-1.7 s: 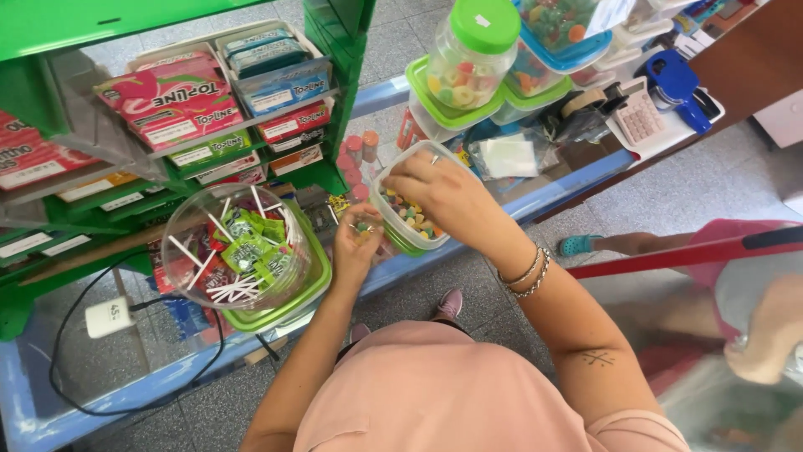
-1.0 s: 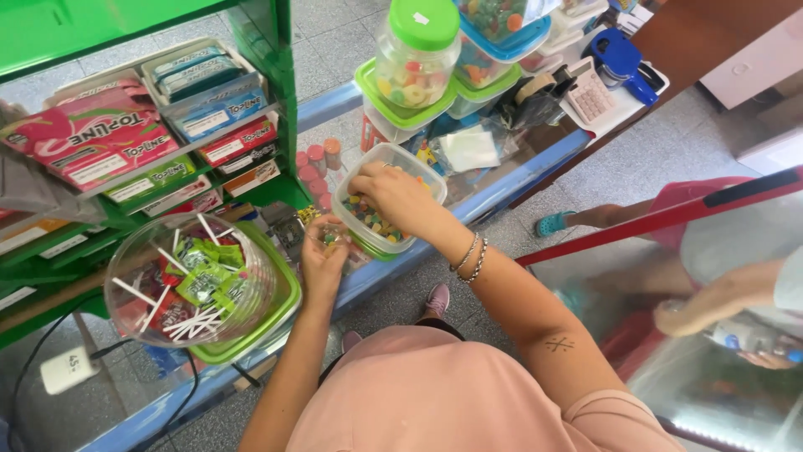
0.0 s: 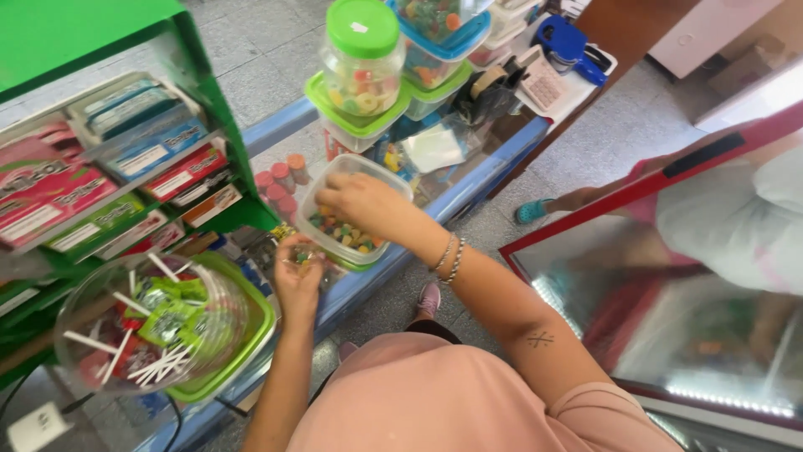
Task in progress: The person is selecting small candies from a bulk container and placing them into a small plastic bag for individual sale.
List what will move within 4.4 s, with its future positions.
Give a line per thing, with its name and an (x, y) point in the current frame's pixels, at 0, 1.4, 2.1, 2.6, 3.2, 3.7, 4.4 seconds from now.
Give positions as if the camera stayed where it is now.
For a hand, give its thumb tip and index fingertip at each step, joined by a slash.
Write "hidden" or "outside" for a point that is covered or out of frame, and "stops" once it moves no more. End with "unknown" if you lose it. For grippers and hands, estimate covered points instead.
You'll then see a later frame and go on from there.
small clear plastic candy bag: (302, 257) (339, 246) (372, 236) (367, 245) (361, 256) (355, 260) (351, 265)
left hand: (322, 254)/(303, 237) (326, 242)/(344, 207) (376, 246)/(364, 220) (378, 255)/(364, 214) (370, 251)/(365, 229) (374, 259)/(370, 241) (386, 268)/(379, 227)
right hand: (331, 211)/(327, 206) (380, 239)/(376, 233) (384, 234)/(380, 218) (379, 250)/(376, 225) (374, 248)/(375, 234) (357, 253)/(351, 247) (360, 262)/(363, 258)

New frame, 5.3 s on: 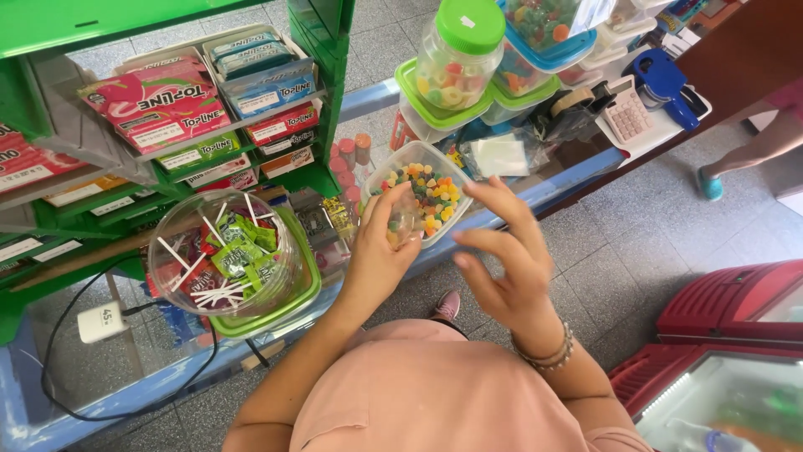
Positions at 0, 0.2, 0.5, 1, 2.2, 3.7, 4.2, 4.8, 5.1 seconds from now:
small clear plastic candy bag: (400, 223) (400, 227) (407, 231) (446, 235) (587, 259) (418, 245) (398, 244) (381, 199) (390, 193)
left hand: (415, 238)/(408, 182) (415, 240)/(410, 186) (427, 247)/(422, 195) (465, 250)/(461, 199) (598, 273)/(589, 225) (439, 256)/(436, 219) (419, 265)/(423, 234) (382, 193)/(393, 166) (391, 219)/(408, 161)
right hand: (453, 253)/(452, 242) (570, 339)/(582, 348) (518, 308)/(529, 309) (557, 405)/(571, 388) (617, 298)/(643, 280) (417, 268)/(431, 260) (403, 243)/(415, 237) (441, 168)/(433, 166) (460, 175)/(453, 167)

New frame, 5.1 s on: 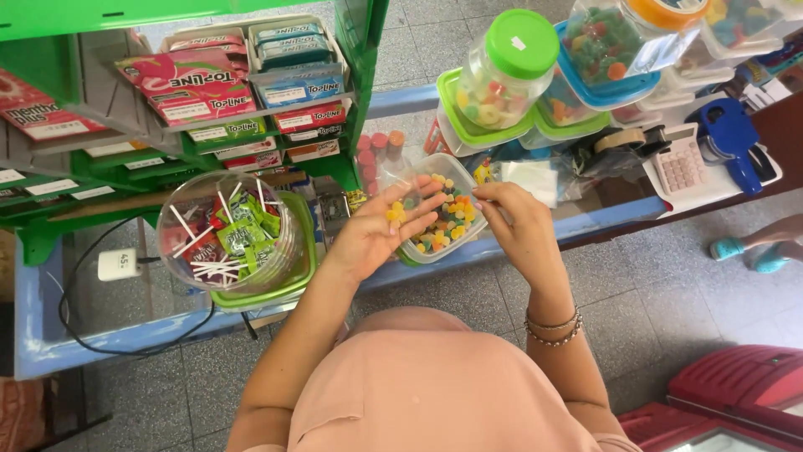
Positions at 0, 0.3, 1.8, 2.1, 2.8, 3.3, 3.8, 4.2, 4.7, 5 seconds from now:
small clear plastic candy bag: (401, 207) (415, 216) (383, 235) (404, 235) (378, 226) (376, 226) (375, 230) (384, 231) (395, 235) (391, 232)
left hand: (396, 234)/(427, 179) (409, 242)/(445, 187) (386, 266)/(403, 205) (408, 263)/(425, 210) (381, 256)/(398, 195) (379, 258)/(395, 196) (379, 262)/(395, 199) (384, 261)/(401, 202) (403, 256)/(415, 197) (395, 258)/(406, 199)
right hand: (476, 202)/(471, 193) (480, 219)/(474, 207) (434, 209)/(433, 200) (433, 212)/(425, 211) (433, 221)/(427, 211) (432, 224)/(427, 214) (434, 218)/(421, 212) (439, 184)/(430, 179) (408, 225)/(407, 224) (426, 187)/(415, 172)

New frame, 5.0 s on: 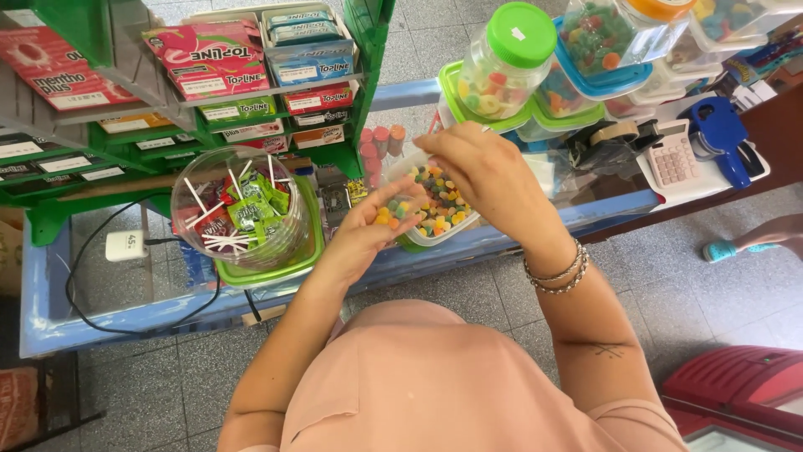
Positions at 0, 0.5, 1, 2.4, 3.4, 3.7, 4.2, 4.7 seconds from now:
green gummy candy: hidden hidden hidden (443, 167) (387, 193) stops
left hand: (398, 236)/(410, 180) (380, 239)/(395, 181) (387, 236)/(402, 180) (394, 236)/(406, 181) (383, 235)/(397, 177) stops
right hand: (431, 161)/(420, 147) (421, 216)/(419, 204) (442, 178)/(436, 173) (444, 177)/(445, 159) (420, 219)/(414, 200) (420, 218)/(414, 209) (419, 219)/(417, 214) (417, 213)/(414, 210)

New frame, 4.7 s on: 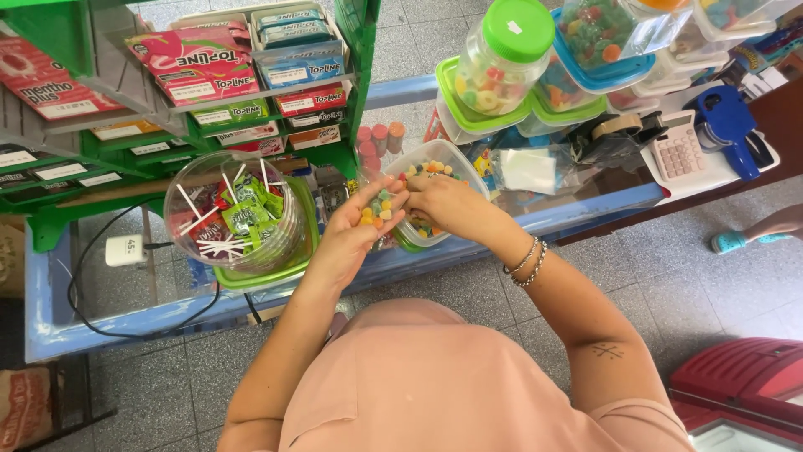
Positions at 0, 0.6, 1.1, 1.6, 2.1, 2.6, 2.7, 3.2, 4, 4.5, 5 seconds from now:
small clear plastic candy bag: (378, 207) (379, 210) (388, 214) (376, 211) (377, 207) (378, 207) (377, 207) (383, 212) (420, 224) (455, 211) (506, 219)
left hand: (379, 240)/(393, 179) (381, 238)/(392, 180) (397, 241)/(402, 190) (382, 237)/(391, 180) (378, 237)/(390, 177) (379, 237)/(391, 178) (379, 238)/(391, 178) (386, 238)/(396, 181) (412, 254)/(438, 198) (447, 216)/(451, 192) (507, 235)/(505, 206)
right hand: (414, 213)/(410, 210) (434, 169)/(431, 166) (416, 195)/(401, 193) (426, 207)/(426, 207) (442, 196)/(437, 196) (440, 200)/(439, 197) (439, 198)/(438, 198) (436, 180)/(440, 176) (426, 226)/(427, 217) (460, 222)/(479, 177) (504, 231)/(517, 201)

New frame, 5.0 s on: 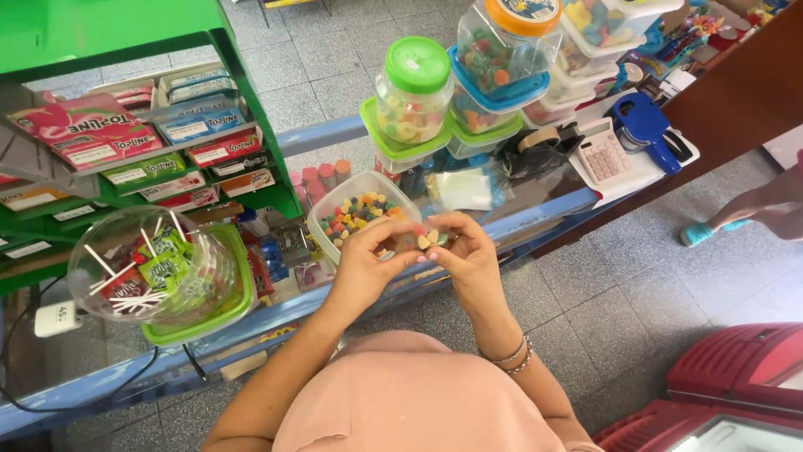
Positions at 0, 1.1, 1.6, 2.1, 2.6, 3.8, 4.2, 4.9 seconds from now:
small clear plastic candy bag: (424, 239) (436, 231) (397, 232) (366, 238) (376, 248) (397, 261) (376, 256) (382, 261)
left hand: (427, 254)/(422, 226) (449, 237)/(446, 217) (389, 220)/(398, 210) (346, 226)/(349, 220) (350, 233)/(347, 232) (370, 255)/(356, 225) (348, 231)/(355, 229) (357, 256)/(357, 249)
right hand: (423, 250)/(433, 220) (454, 230)/(449, 220) (417, 218)/(418, 218) (385, 218)/(385, 220) (401, 217)/(400, 219) (404, 221)/(402, 224) (405, 231)/(403, 234) (403, 238)/(403, 241)

